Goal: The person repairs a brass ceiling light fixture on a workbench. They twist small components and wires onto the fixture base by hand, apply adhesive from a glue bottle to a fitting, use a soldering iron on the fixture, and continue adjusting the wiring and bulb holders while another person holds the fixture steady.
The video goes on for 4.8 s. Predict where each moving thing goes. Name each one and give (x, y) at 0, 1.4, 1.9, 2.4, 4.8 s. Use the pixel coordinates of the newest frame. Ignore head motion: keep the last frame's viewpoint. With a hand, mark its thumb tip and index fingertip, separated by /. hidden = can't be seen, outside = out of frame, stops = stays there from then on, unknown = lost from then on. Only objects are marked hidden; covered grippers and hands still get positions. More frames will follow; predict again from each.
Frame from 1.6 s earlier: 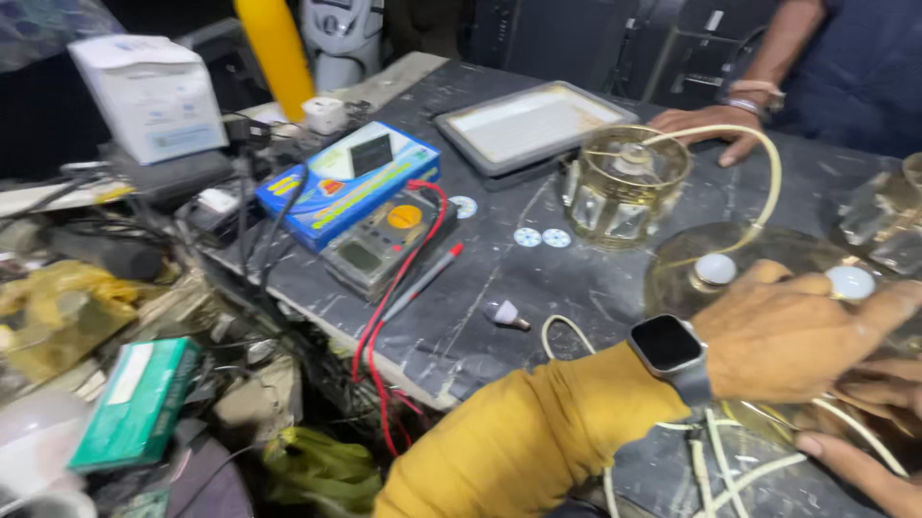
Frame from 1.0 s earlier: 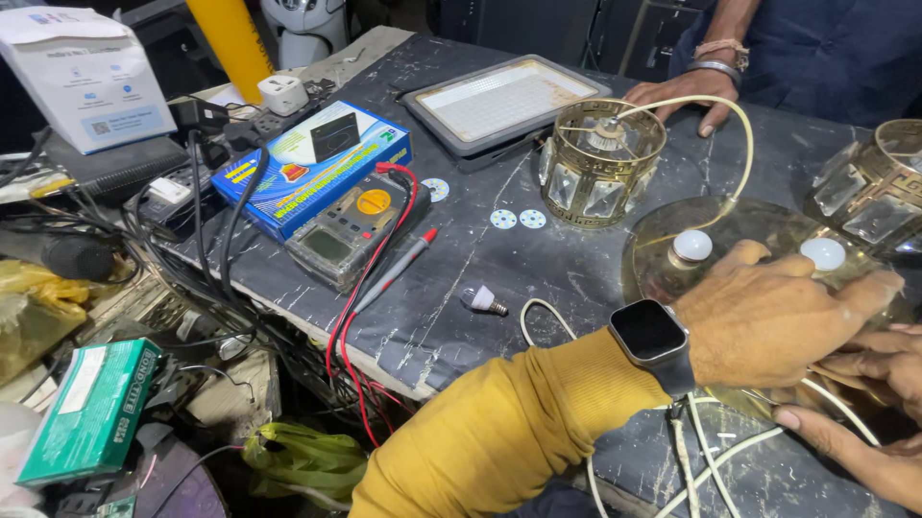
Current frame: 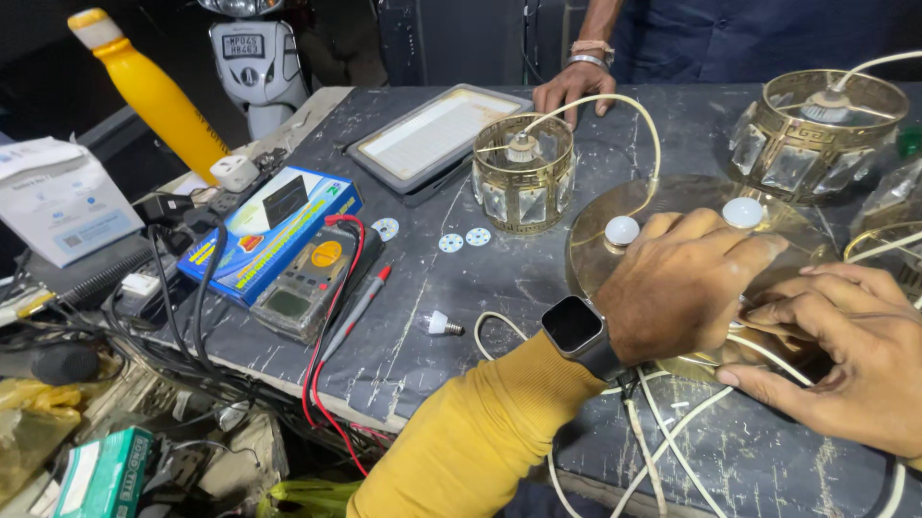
left hand: (742, 302)/(777, 241) outside outside (317, 360)/(285, 370) unknown

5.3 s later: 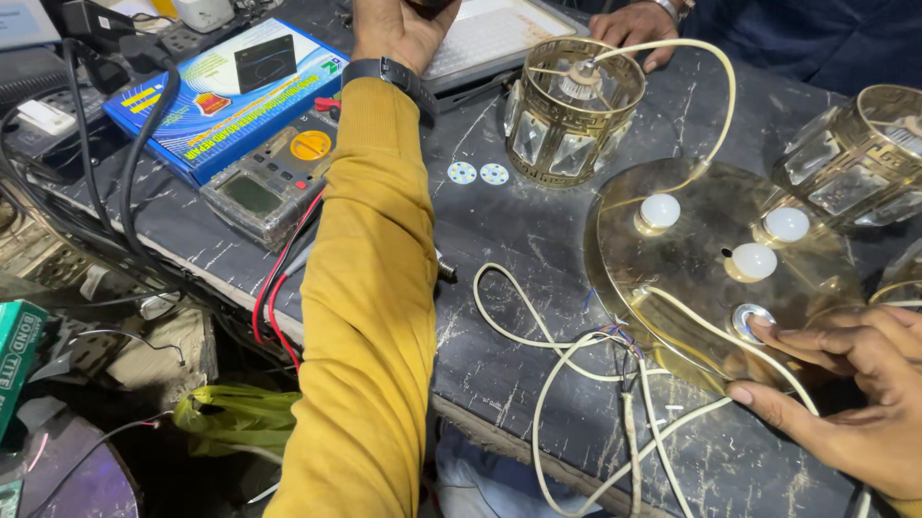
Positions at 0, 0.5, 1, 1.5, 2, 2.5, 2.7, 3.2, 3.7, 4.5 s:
small cream box device with black control panel: hidden (456, 7) (452, 14) (474, 2) hidden hidden hidden hidden hidden hidden
right hand: (739, 386)/(785, 336) (740, 389)/(760, 333) (732, 380)/(766, 325) (730, 414)/(783, 350) (747, 435)/(801, 342) (749, 415)/(813, 333) (767, 411)/(820, 326) (786, 403)/(827, 325) (747, 389)/(803, 324) (768, 411)/(815, 333)

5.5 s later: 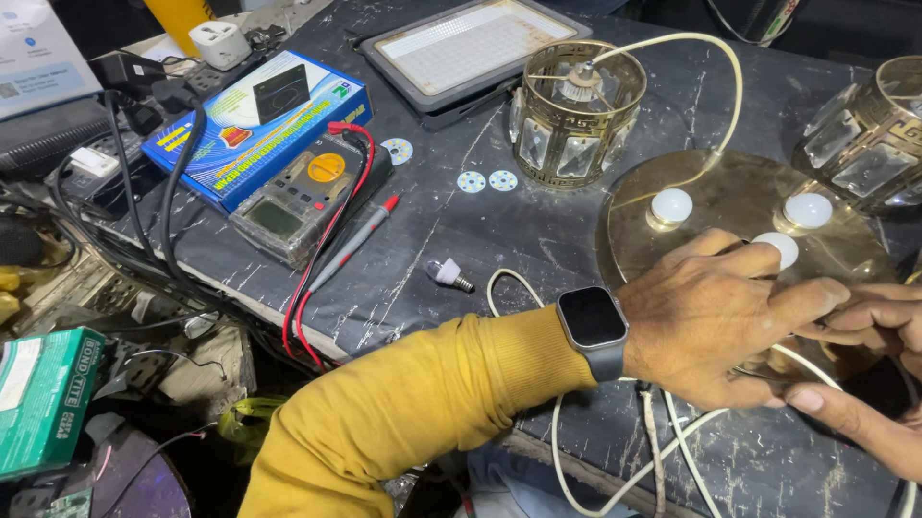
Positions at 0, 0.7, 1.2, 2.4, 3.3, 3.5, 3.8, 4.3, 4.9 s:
left hand: (773, 395)/(835, 289) (775, 404)/(822, 298) (777, 405)/(831, 293) (767, 423)/(832, 308) (773, 393)/(849, 257) (780, 391)/(850, 258) (773, 388)/(856, 256) (775, 386)/(859, 286) (773, 386)/(860, 294)
right hand: (796, 388)/(822, 322) (788, 375)/(786, 317) unknown

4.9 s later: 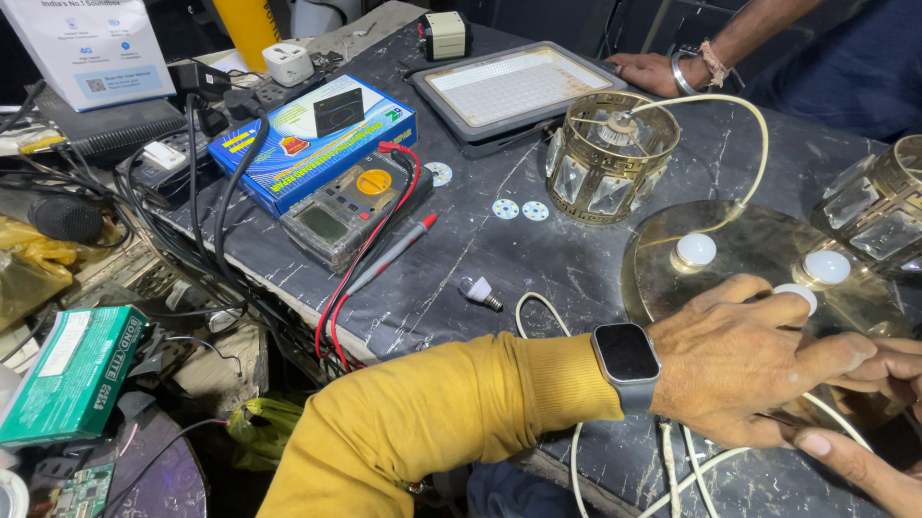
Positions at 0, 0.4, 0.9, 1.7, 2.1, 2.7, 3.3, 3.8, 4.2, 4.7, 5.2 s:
left hand: (790, 440)/(881, 354) (797, 448)/(870, 357) (787, 444)/(875, 353) (778, 445)/(868, 347) (776, 443)/(869, 347) (779, 441)/(870, 350) (780, 444)/(872, 350) (784, 447)/(880, 341) (786, 443)/(881, 335) (782, 438)/(879, 330) (784, 449)/(872, 340)
right hand: (800, 434)/(832, 366) (803, 433)/(839, 353) (805, 429)/(845, 351) (798, 437)/(851, 367) (797, 435)/(847, 361) (803, 435)/(849, 364) (800, 435)/(828, 357) (795, 432)/(833, 356) (788, 425)/(815, 355) (787, 427)/(799, 360) (786, 426)/(820, 355)

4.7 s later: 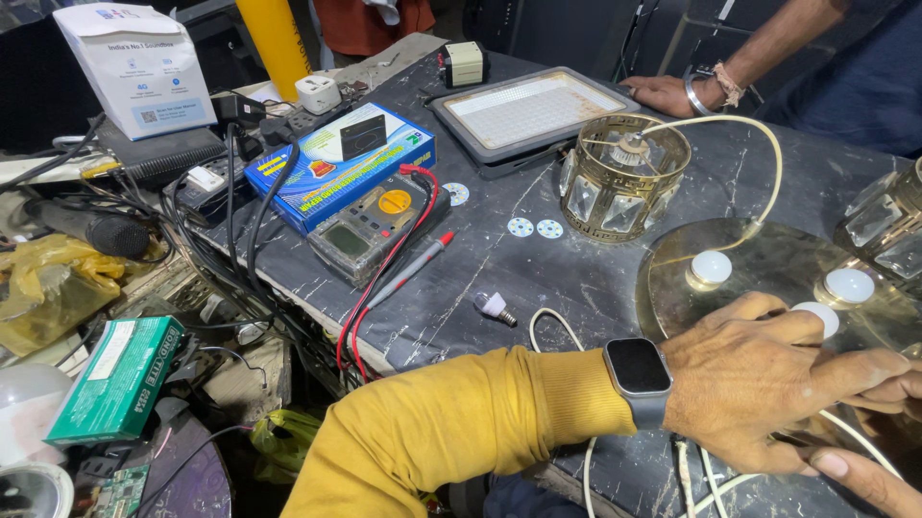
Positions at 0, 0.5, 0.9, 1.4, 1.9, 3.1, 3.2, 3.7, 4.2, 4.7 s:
left hand: (809, 463)/(906, 350) (810, 474)/(899, 361) (803, 472)/(896, 353) (814, 466)/(901, 348) (822, 470)/(907, 350) (809, 466)/(884, 348) (815, 477)/(900, 347) (838, 499)/(912, 347) (835, 494)/(907, 367) (827, 469)/(896, 350)
right hand: (819, 454)/(830, 383) (816, 452)/(850, 377) (818, 453)/(864, 374) (825, 456)/(872, 383) (828, 459)/(877, 386) (817, 455)/(837, 393) (826, 455)/(866, 394) (831, 464)/(866, 395) (828, 421)/(828, 350) (802, 407)/(795, 325)

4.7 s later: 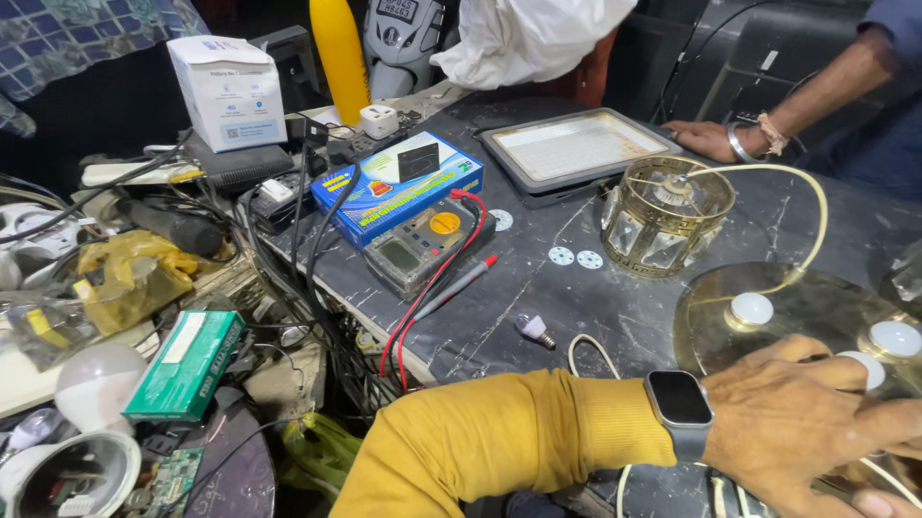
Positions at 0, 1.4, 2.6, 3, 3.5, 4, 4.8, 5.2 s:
right hand: (845, 464)/(839, 377) (871, 504)/outside (871, 506)/(921, 439) (847, 498)/(902, 436) (848, 498)/(900, 438) (857, 508)/(911, 443) (857, 504)/(912, 445) (859, 510)/outside

